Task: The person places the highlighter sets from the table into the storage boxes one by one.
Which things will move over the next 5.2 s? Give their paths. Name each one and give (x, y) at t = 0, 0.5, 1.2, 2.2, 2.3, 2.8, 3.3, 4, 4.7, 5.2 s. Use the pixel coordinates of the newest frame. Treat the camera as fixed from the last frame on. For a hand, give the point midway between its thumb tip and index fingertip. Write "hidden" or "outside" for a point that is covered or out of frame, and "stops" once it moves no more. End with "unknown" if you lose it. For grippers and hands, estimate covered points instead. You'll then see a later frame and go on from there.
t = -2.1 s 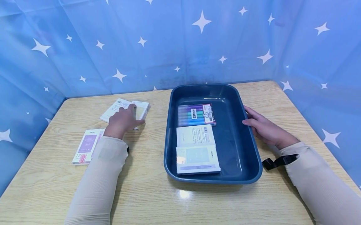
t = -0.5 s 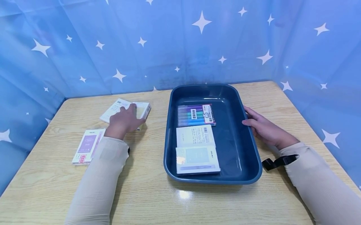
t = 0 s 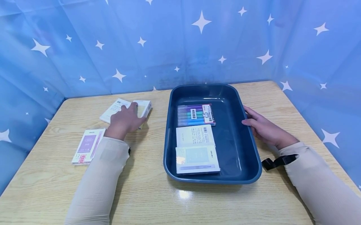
white and yellow highlighter box: (140, 111) (141, 109) (146, 107) (151, 106) (152, 106) (155, 106) (158, 107) (159, 107) (160, 107) (162, 108)
left hand: (144, 110) (147, 108) (153, 104) (158, 103) (158, 103) (161, 105) (163, 106) (164, 107) stops

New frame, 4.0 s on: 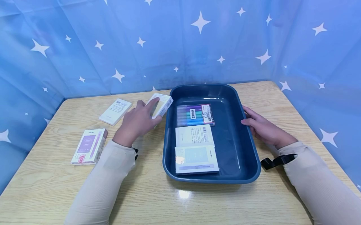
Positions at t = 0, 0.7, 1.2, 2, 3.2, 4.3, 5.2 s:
white and yellow highlighter box: (158, 107) (160, 108) (162, 108) (165, 110) (177, 117) (185, 124) (195, 138)
left hand: (164, 107) (166, 108) (165, 108) (169, 109) (181, 118) (190, 126) (200, 140)

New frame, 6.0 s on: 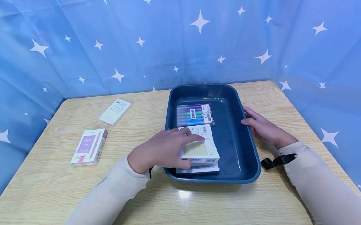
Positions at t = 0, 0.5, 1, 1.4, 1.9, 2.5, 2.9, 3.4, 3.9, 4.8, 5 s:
left hand: (202, 151) (201, 154) (200, 155) (200, 155) (201, 155) (204, 157) (203, 157) (205, 155) (202, 135) (167, 109) (159, 108)

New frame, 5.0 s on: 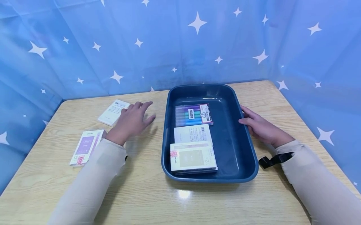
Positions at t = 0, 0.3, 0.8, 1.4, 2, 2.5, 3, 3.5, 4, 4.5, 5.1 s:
flat white highlighter pack with printed text: (113, 112) (113, 112) (113, 112) (113, 112) (113, 111) (114, 111) (117, 113) (120, 114) (125, 115) (128, 116) (128, 116)
left hand: (157, 109) (151, 109) (143, 111) (138, 112) (133, 113) (131, 115) (133, 118) (136, 122) (140, 122) (138, 122) (136, 121)

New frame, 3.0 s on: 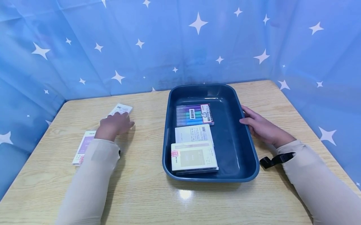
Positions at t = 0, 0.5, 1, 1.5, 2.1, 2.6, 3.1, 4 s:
flat white highlighter pack with printed text: (118, 112) (122, 114) (126, 115) (129, 116) stops

